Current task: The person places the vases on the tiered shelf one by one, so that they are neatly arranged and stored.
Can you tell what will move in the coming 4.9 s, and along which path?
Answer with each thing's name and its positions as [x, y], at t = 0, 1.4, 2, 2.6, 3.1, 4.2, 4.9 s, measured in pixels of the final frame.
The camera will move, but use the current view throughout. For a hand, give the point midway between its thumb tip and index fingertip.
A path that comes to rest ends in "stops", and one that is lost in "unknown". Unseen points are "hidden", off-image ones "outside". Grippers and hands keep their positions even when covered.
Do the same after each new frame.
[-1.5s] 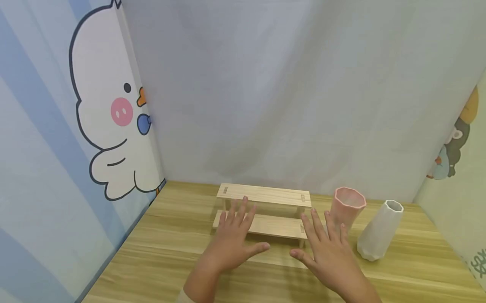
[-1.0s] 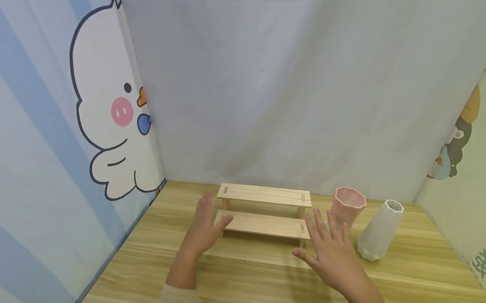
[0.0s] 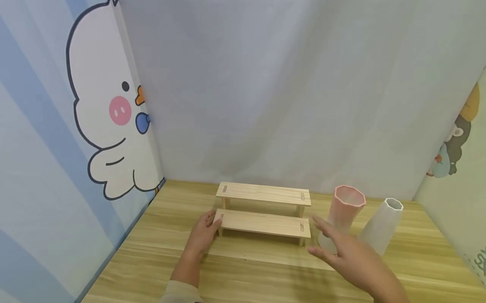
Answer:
white faceted vase: [380, 228] [380, 228] [379, 228] [379, 228] [378, 228] [389, 224] [405, 219]
right hand: [304, 226] [403, 200] [375, 208] [366, 216] [365, 216] [374, 213] [387, 209]

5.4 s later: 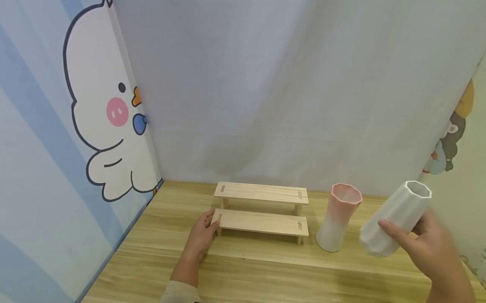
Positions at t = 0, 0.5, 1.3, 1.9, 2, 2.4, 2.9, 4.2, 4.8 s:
white faceted vase: [395, 220] [368, 222] [331, 230] [309, 235] [306, 236] [295, 239] [284, 243] [263, 226] [255, 211]
right hand: [376, 212] [353, 214] [318, 222] [298, 228] [295, 229] [285, 232] [274, 235] [254, 217] [247, 202]

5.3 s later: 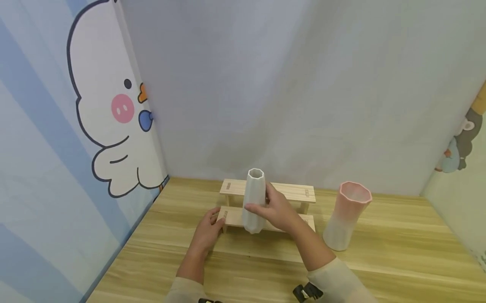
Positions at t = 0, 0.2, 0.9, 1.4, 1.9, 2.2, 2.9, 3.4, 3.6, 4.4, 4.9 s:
white faceted vase: [254, 201] [251, 199] [242, 194] [239, 192] [237, 191] stops
right hand: [246, 191] [244, 189] [236, 184] [233, 182] stops

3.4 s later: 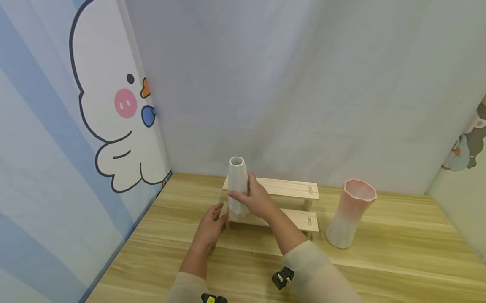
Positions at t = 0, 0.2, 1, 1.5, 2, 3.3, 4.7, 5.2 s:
right hand: [232, 178] [232, 178] [233, 178] [233, 178] [239, 178] [284, 205] [329, 211] [361, 208]

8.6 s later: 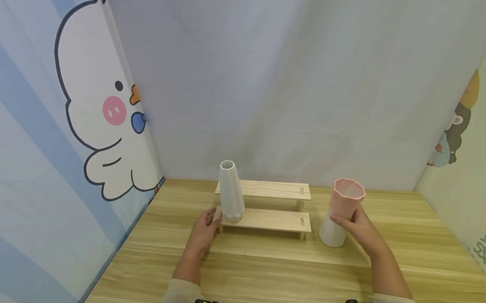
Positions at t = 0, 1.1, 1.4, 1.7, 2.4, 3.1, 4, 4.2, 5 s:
pink and white vase: [340, 212] [340, 212] [341, 213] [344, 211] [351, 207] [345, 204] [326, 200] [320, 200] [303, 195]
right hand: [328, 201] [327, 201] [327, 201] [331, 199] [336, 195] [329, 193] [312, 190] [306, 189] [290, 185]

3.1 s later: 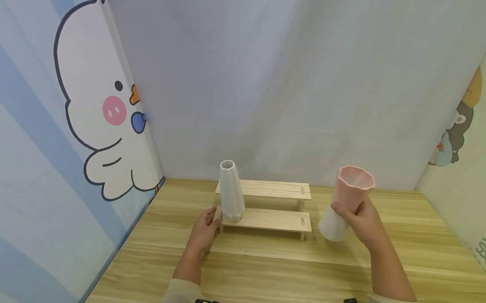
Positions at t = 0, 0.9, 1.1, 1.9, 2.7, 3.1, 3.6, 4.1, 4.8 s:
pink and white vase: [345, 204] [327, 200] [320, 200] [303, 195] [294, 192] stops
right hand: [329, 193] [313, 189] [307, 188] [290, 185] [282, 183] stops

